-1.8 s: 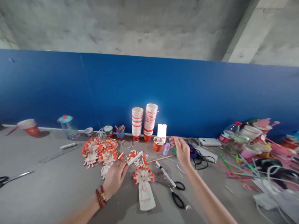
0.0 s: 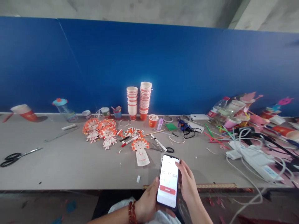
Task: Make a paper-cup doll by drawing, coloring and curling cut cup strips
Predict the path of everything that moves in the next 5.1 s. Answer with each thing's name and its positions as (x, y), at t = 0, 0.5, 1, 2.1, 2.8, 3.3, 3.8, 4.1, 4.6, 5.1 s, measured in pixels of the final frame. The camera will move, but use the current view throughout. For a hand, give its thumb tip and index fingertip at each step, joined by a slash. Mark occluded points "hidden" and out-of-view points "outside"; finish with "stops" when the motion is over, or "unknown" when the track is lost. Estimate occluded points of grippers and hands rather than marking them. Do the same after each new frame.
black smartphone: (169, 182) (170, 185) (175, 183) (172, 178) (168, 171) (168, 171) (168, 171) (169, 172) stops
left hand: (158, 177)/(171, 181) (158, 178)/(176, 187) (164, 179)/(181, 184) (162, 176)/(173, 180) (160, 170)/(168, 172) (159, 170)/(167, 171) (160, 170)/(168, 173) (161, 170)/(169, 173) stops
right hand: (175, 162)/(175, 162) (178, 164)/(177, 165) (183, 166)/(180, 167) (180, 160)/(176, 163) (173, 181)/(175, 166) (168, 182)/(173, 166) (171, 185)/(175, 168) (174, 188)/(175, 169) (180, 182)/(176, 171) (174, 189)/(178, 171)

